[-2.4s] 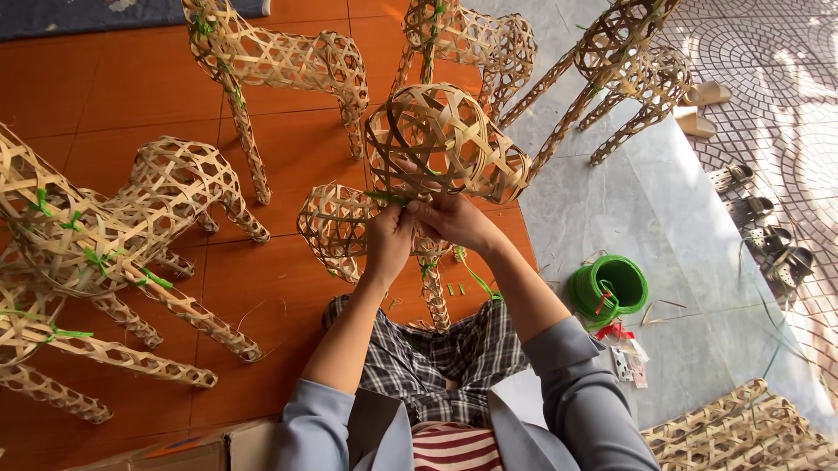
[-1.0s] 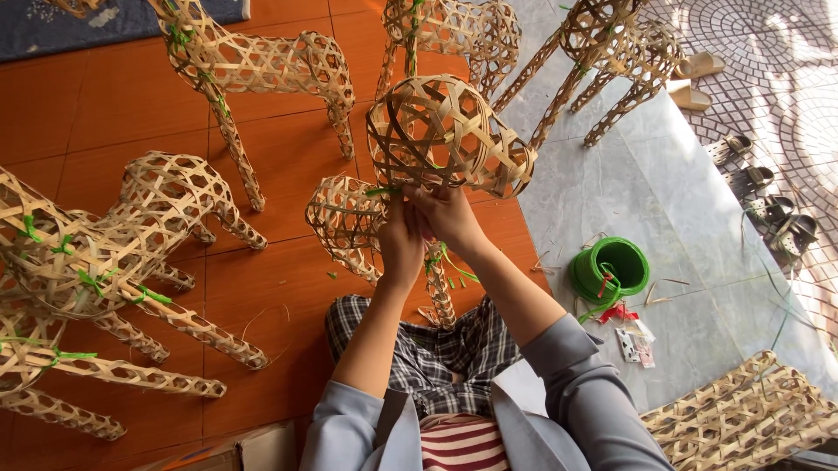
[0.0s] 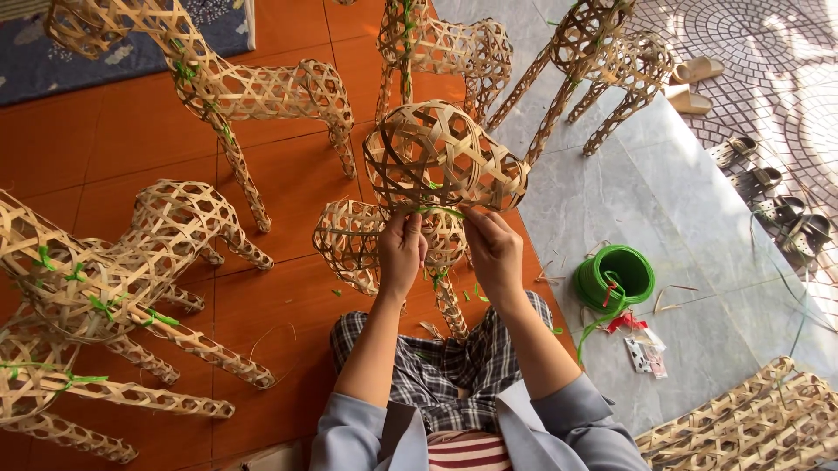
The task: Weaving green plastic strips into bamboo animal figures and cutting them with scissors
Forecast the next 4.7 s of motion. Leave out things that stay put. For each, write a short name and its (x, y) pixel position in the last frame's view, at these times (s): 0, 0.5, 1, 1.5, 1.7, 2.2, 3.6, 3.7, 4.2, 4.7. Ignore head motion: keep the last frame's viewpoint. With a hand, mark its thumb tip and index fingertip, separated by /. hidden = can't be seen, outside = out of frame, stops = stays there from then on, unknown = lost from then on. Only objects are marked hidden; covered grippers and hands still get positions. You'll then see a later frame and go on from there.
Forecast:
woven bamboo animal figure: (422, 209) (416, 212) (420, 208) (416, 193) (422, 182) (445, 194) (439, 196) stops
long green plastic strip: (443, 212) (431, 202) (475, 281) (453, 278) (453, 260) (482, 284) (484, 287) (480, 282) (485, 288) (476, 280)
left hand: (414, 216)/(428, 214) (415, 217)/(426, 210) (420, 213)/(427, 216) (411, 200)/(415, 202) (420, 181)/(417, 167) (432, 194)/(436, 196) (436, 208)/(440, 207) stops
right hand: (466, 221)/(458, 211) (437, 211)/(437, 214) (423, 210)/(438, 232) (419, 189)/(410, 193) (428, 169)/(419, 172) (442, 187)/(442, 184) (444, 213)/(429, 197) (441, 209)/(432, 204) (436, 208)/(435, 199) (444, 203)/(442, 198)

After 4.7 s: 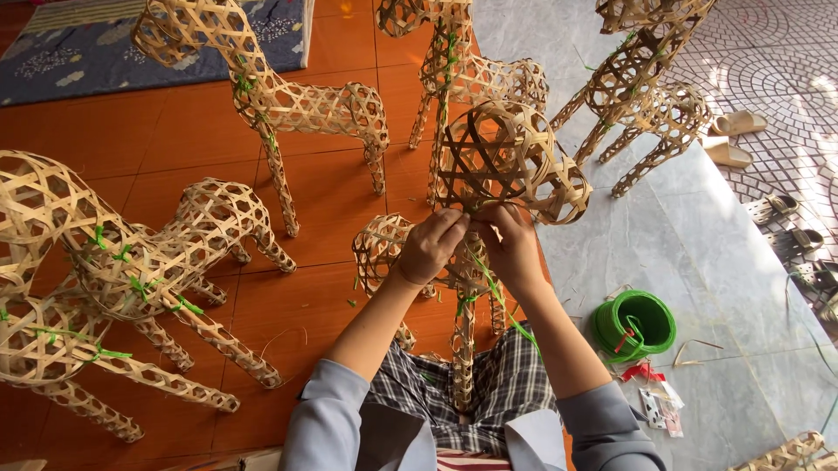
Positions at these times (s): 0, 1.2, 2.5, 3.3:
long green plastic strip: (500, 298) (534, 331) (490, 209) (506, 303)
left hand: (467, 222)/(468, 226) (473, 210)/(477, 214) (470, 212)/(473, 209) (459, 221)/(465, 216)
right hand: (476, 221)/(475, 216) (490, 232)/(486, 227) (475, 223)/(472, 216) (470, 225)/(462, 219)

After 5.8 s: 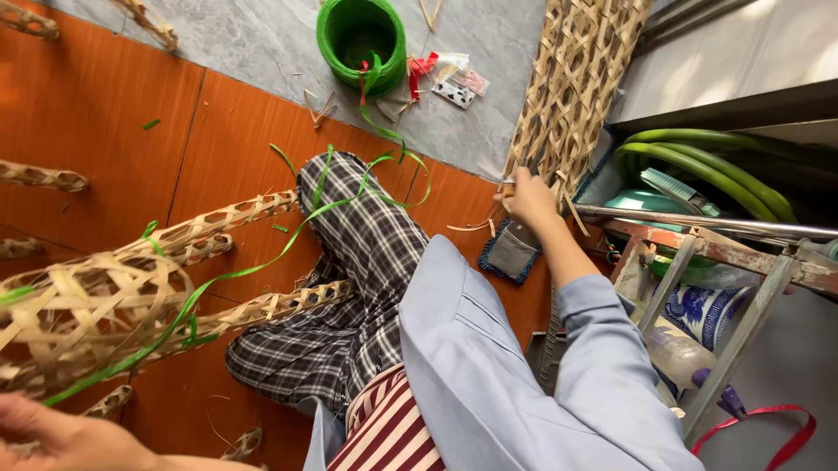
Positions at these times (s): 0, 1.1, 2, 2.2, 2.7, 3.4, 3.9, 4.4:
woven bamboo animal figure: (92, 314) (5, 308) (32, 314) stops
long green plastic strip: (268, 262) (254, 235) (341, 155) (341, 155) (341, 155) (341, 155) (343, 150) (281, 243)
yellow-handled scissors: (504, 184) (197, 315) (409, 157) (422, 164) (419, 149) (447, 203) stops
left hand: outside/(27, 400) (17, 382)/(28, 385) (62, 395)/(72, 386) (116, 408)/(119, 396) (171, 371)/(173, 364) (200, 376)/(206, 373) (238, 372)/(245, 369) (218, 372)/(233, 355)
right hand: (496, 202)/(510, 185) (246, 297)/(237, 294) (402, 174)/(415, 169) (408, 167)/(428, 168) (400, 142)/(422, 155) (393, 167)/(392, 161) (303, 197)/(304, 199) (293, 228)/(294, 225)

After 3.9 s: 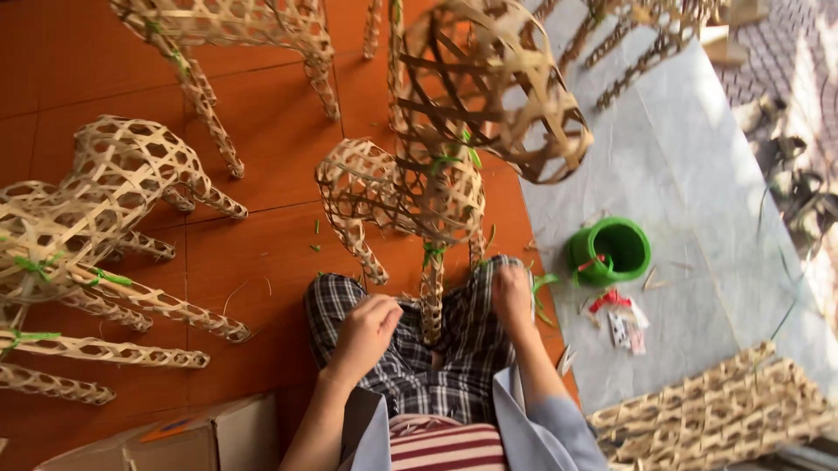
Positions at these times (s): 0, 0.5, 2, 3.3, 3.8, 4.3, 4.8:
woven bamboo animal figure: (439, 164) (439, 164) (438, 183) (422, 202) (410, 205) (410, 216) (416, 176)
long green plastic strip: (537, 285) (503, 288) (463, 256) (493, 313) (498, 318) (504, 312) (482, 284)
left hand: (401, 310)/(402, 313) (427, 300)/(439, 303) (427, 232)/(428, 225) (415, 246)/(427, 263) (415, 249)/(431, 251) (410, 255)/(424, 266) (401, 219)/(412, 229)
right hand: (497, 278)/(497, 279) (549, 295)/(550, 295) (467, 278)/(468, 277) (449, 243)/(440, 228) (437, 238)/(426, 236) (428, 250)/(440, 258) (423, 205)/(439, 227)

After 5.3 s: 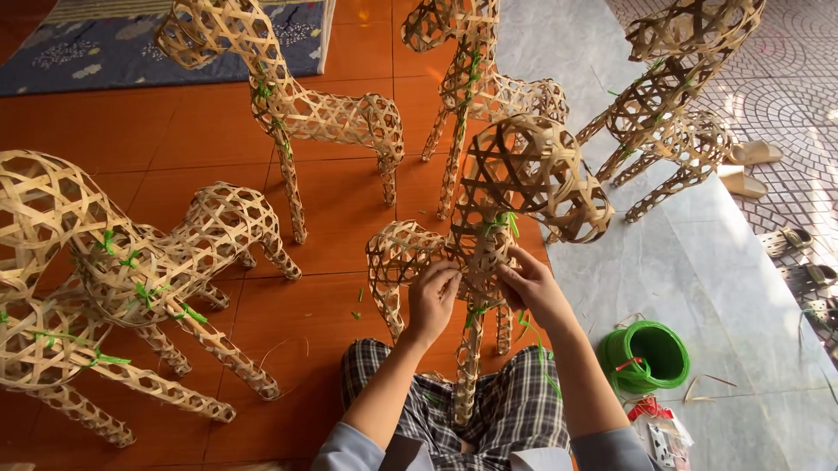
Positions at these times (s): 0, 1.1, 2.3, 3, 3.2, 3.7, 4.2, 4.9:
woven bamboo animal figure: (482, 235) (487, 231) (494, 236) (493, 234) (492, 230) stops
long green plastic strip: (537, 347) (479, 361) (490, 354) (508, 359) (503, 340) (522, 328) (498, 339) (488, 346)
left hand: (456, 275)/(461, 278) (493, 284)/(492, 281) (496, 276)/(498, 282) (485, 264)/(492, 270) (494, 270)/(498, 264) (497, 273)/(499, 272) (487, 262)/(484, 241) (484, 269)/(485, 269)
right hand: (499, 267)/(496, 256) (504, 276)/(500, 276) (523, 267)/(519, 271) (503, 267)/(502, 261) (491, 275)/(499, 272) (497, 270)/(494, 244) (497, 266)/(493, 262) (498, 267)/(497, 259)

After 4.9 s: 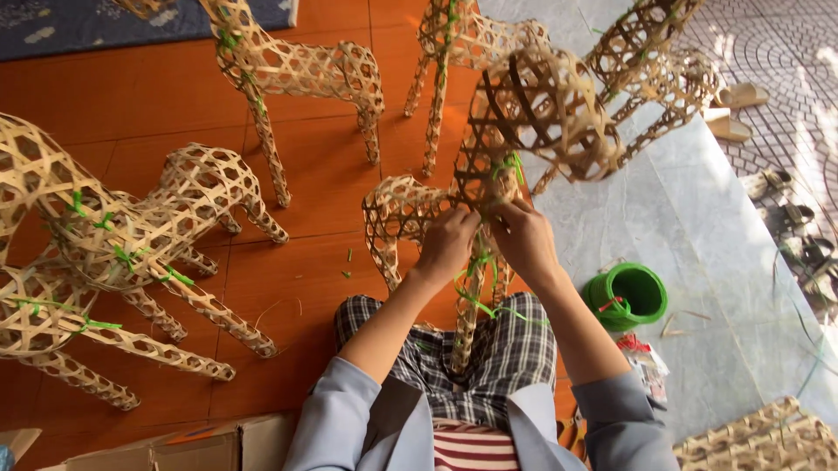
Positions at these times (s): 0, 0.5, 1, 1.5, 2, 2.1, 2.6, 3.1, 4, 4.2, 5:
woven bamboo animal figure: (484, 177) (486, 191) (445, 196) (457, 176) (457, 176) (457, 176) (457, 176) (457, 176) (457, 176) (459, 182) (463, 196)
long green plastic strip: (482, 301) (489, 298) (485, 287) (485, 287) (485, 287) (485, 287) (451, 275) (429, 278) (740, 331) (683, 318) (683, 318)
yellow-handled scissors: (574, 429) (574, 429) (574, 429) (582, 419) (578, 418) (579, 413) (547, 303) (475, 263) (761, 409) (635, 388) hidden
left hand: (476, 224)/(477, 224) (486, 311)/(460, 296) (443, 292)/(435, 286) (420, 299)/(416, 294) (454, 229)/(453, 225) (440, 229)/(438, 228) (451, 224)/(446, 220) (435, 229)/(436, 227) (448, 309)/(430, 305) (467, 269)/(435, 249) (418, 237)/(410, 234)
right hand: (490, 220)/(489, 213) (485, 241)/(486, 245) (549, 369)/(547, 348) (577, 406)/(566, 434) (554, 423)/(587, 430) (568, 408)/(571, 412) (534, 311)/(544, 299) (477, 280)/(471, 276) (747, 369)/(777, 389) (621, 390)/(640, 387) (575, 385)/(574, 375)

